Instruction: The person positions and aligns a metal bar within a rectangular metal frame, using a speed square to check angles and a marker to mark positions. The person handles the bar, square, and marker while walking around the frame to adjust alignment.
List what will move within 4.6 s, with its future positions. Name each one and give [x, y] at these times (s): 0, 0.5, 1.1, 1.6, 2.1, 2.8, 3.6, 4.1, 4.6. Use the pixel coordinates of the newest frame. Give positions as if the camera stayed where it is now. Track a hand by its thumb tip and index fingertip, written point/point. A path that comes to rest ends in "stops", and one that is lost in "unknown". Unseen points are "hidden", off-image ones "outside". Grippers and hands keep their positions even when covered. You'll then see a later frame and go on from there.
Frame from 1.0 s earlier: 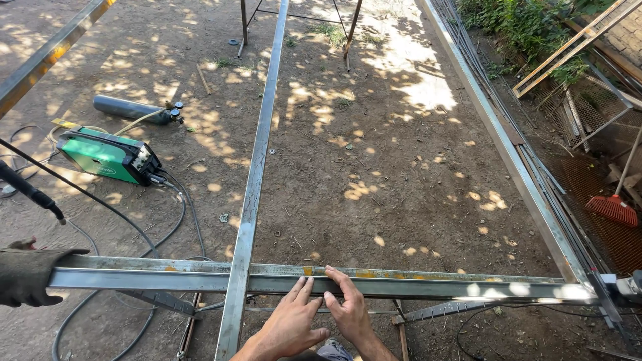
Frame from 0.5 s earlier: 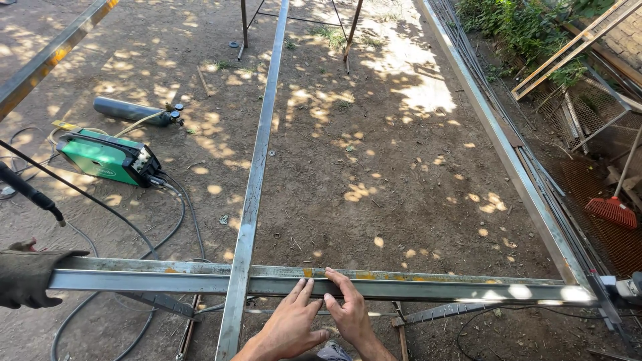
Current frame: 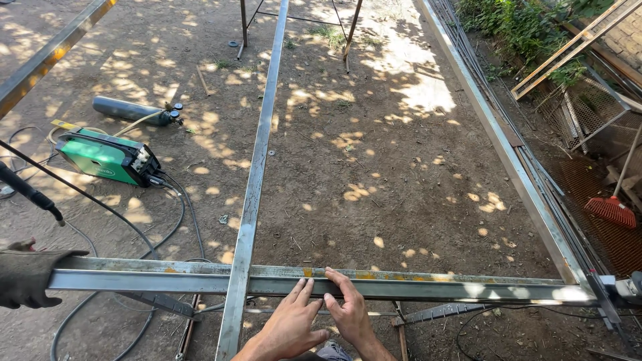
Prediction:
marker with red end: hidden hidden hidden hidden hidden hidden [594, 287] [602, 304] [624, 305]
left hand: [329, 337]/[320, 301] [329, 337]/[321, 301] [330, 337]/[321, 302] [347, 342]/[343, 306] [418, 344]/[419, 328] [516, 347]/[506, 334] [539, 353]/[525, 339] [544, 360]/[533, 347] outside/[545, 353]
right hand: [328, 297]/[325, 273] [329, 297]/[325, 273] [328, 297]/[326, 273] [363, 309]/[364, 284] [449, 320]/[442, 312] [596, 302]/[593, 302] [592, 299]/[604, 297] [599, 308]/[615, 308] [616, 303]/[620, 310]

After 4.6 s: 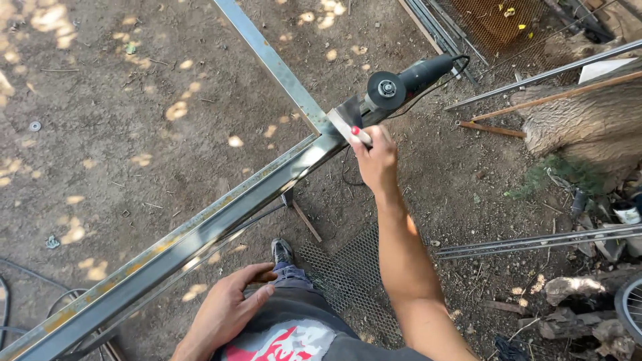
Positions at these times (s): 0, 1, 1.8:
metal speed square: [346, 118] outside outside
marker with red end: [362, 136] outside outside
left hand: [272, 288]/[274, 266] outside outside
right hand: [355, 139]/[361, 143] outside outside

